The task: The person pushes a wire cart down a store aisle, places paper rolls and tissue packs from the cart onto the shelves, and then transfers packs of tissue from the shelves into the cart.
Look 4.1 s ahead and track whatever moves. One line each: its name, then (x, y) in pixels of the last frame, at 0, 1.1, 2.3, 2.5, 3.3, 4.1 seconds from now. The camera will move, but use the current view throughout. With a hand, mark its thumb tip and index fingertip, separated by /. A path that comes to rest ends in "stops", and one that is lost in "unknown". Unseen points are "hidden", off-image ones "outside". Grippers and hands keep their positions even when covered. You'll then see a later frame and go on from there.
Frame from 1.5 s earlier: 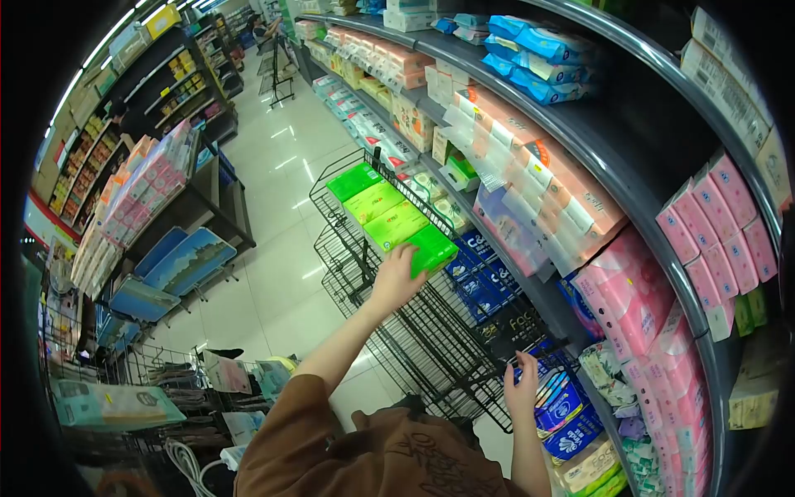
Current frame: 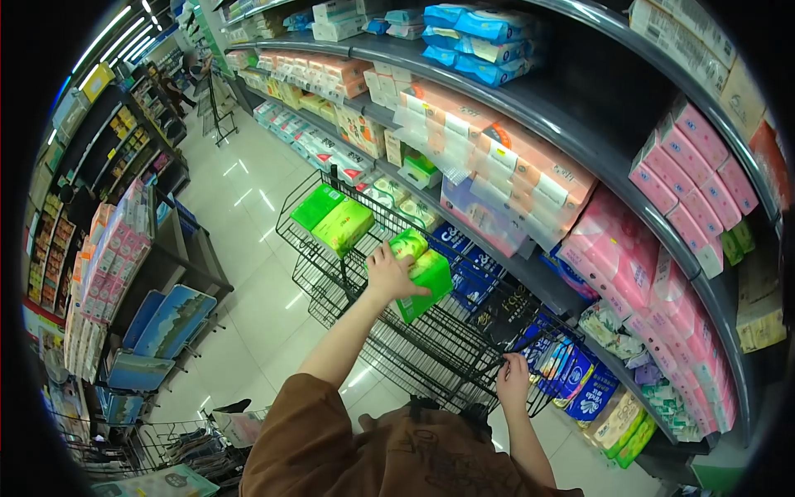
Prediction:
pair of green tissue packs: (419, 275) (584, 402) (742, 260) stops
pair of green tissue packs: (332, 217) (332, 217) (332, 217) (332, 217) (335, 215) (320, 197)
left hand: (426, 293)/(410, 258) (592, 435)/(603, 384) (556, 406)/(555, 387) (530, 396)/(529, 384) (340, 236)/(328, 240) (306, 200)/(310, 205)
right hand: (508, 365)/(508, 356) (611, 421)/(602, 390) (754, 277)/(750, 274) (664, 346)/(665, 337) (516, 388)/(516, 381) (499, 382)/(498, 374)

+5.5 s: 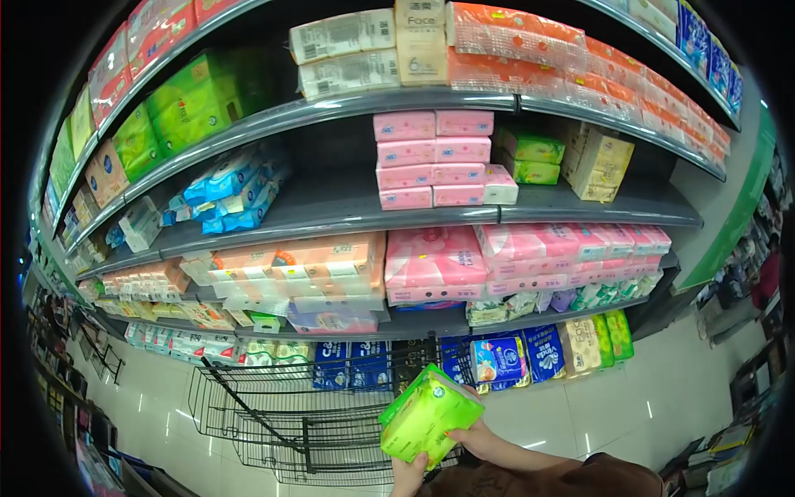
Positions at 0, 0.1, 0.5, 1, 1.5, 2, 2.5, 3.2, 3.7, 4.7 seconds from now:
black wire cart: (311, 416) (311, 416) (311, 416) (311, 416) (311, 416) (311, 416) (464, 375) (441, 409) (473, 446) (511, 462)
pair of green tissue packs: (430, 416) (445, 406) (572, 259) (548, 168) (552, 169) (546, 173) stops
left hand: (422, 453)/(405, 433) (450, 447)/(423, 423) (474, 417)/(443, 390) (478, 411)/(459, 398) (496, 387)/(481, 375) (491, 390)/(479, 379) (482, 355)/(467, 348) (477, 387)/(469, 383) (523, 454)/(519, 447) (546, 434)/(537, 459)
right hand: (446, 432)/(457, 388) (463, 416)/(463, 388) (600, 262)/(577, 254) (564, 150)/(553, 167) (557, 188)/(558, 181) (538, 374)/(534, 363) (573, 420)/(573, 425) (575, 429)/(576, 434) (590, 428)/(586, 426) (650, 438)/(646, 440)

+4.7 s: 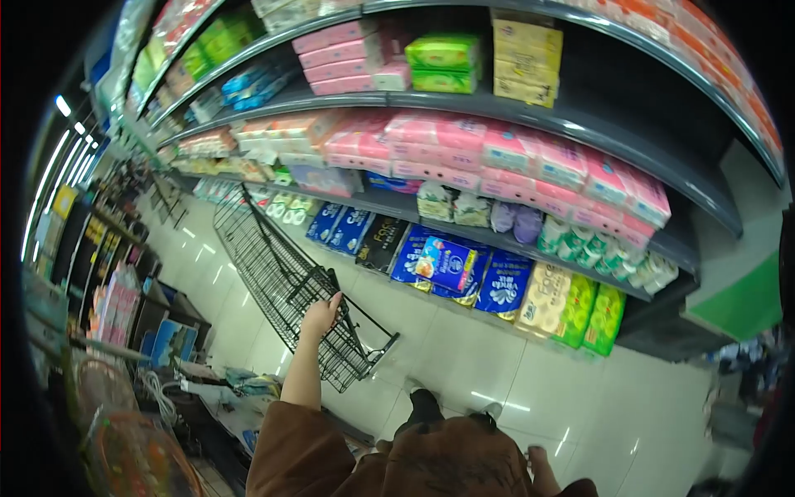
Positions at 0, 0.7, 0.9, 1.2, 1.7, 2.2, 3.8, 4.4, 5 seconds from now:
black wire cart: (292, 286) (280, 280) (276, 274) (276, 268) (275, 248) (269, 225) (270, 210) (230, 194) (234, 197)
orange and cream tissue multipack: outside outside outside outside outside outside outside (222, 122) (226, 196)
left hand: (339, 294)/(334, 319) (332, 296)/(324, 307) (319, 306)/(312, 310) (313, 310)/(314, 319) (324, 272)/(321, 279) (323, 213)/(318, 220) (270, 268)/(273, 265) (221, 203)/(233, 197) (234, 216)/(240, 221)
right hand: (529, 449)/(526, 448) (504, 395)/(504, 396) (458, 347)/(463, 340) (329, 299)/(351, 275) (323, 267)/(332, 240) (329, 202)/(331, 187) (266, 2)/(246, 2) (227, 129)/(219, 128) (244, 231)/(244, 212)

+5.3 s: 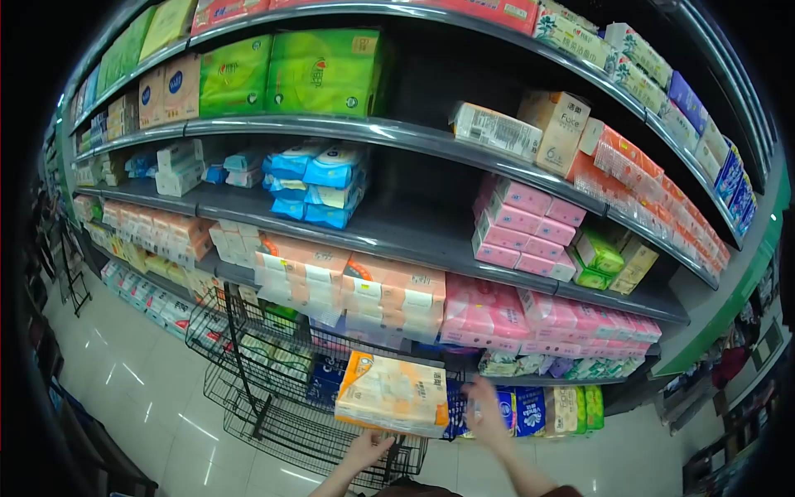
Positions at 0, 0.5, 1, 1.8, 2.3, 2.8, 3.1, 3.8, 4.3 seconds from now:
orange and cream tissue multipack: (393, 393) (390, 414) stops
orange and cream tissue multipack: (497, 130) (489, 128) (484, 97) (393, 383) (390, 386) (389, 368) (388, 367) (407, 367) (407, 367)
orange and cream tissue multipack: (558, 130) (558, 130) (558, 130) (558, 130) (557, 124) (537, 108) (496, 128) (349, 382) (278, 335)
left hand: (390, 441)/(382, 440) (382, 458)/(380, 458) (372, 457)/(367, 455) (372, 413)/(361, 402) (386, 426)/(379, 420) (388, 406)/(382, 404) (389, 407)/(384, 404) (314, 406)/(327, 400) (258, 342)/(266, 336)
right hand: (472, 407)/(468, 389) (526, 139)/(526, 127) (505, 119)/(517, 80) (467, 378)/(455, 365) (543, 139)/(571, 121) (541, 127)/(564, 98) (544, 145)/(536, 114) (398, 421)/(387, 419) outside

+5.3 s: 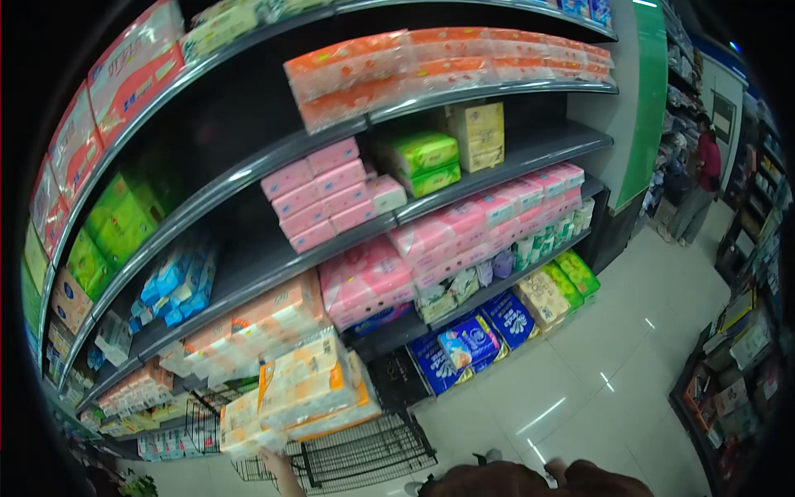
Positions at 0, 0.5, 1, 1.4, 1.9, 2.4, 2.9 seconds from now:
yellow pocket tissue pack: (483, 135) (483, 135) (483, 135) (481, 134) (503, 149) (530, 213) (497, 266)
left hand: (265, 446)/(273, 449) (440, 439)/(437, 441) (445, 446)/(442, 442) (451, 394)/(449, 396) (502, 264)/(492, 259) (542, 215)/(520, 205) (516, 254)/(502, 258)
right hand: (542, 470)/(544, 470) (562, 448)/(560, 445) (537, 251)/(535, 243) (493, 129)/(494, 105) (526, 138)/(519, 119) (554, 171)/(539, 156) (482, 111)/(476, 102)

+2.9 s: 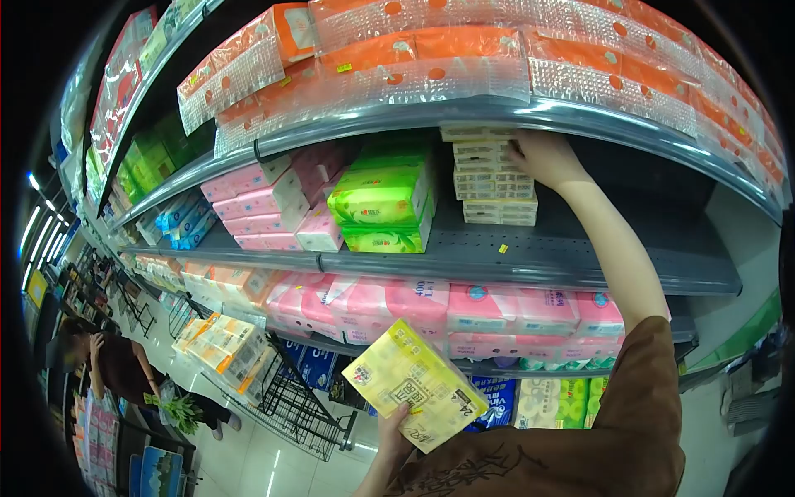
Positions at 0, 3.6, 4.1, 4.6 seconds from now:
yellow pocket tissue pack: (415, 385) hidden hidden (388, 399)
yellow pocket tissue pack: (479, 134) hidden hidden (452, 410)
pair of yellow pocket tissue packs: (497, 199) (480, 187) (508, 192) (536, 298)
right hand: (517, 150)/(513, 128) (509, 215)/(479, 191) (549, 245)/(534, 215) (574, 350)/(582, 336)

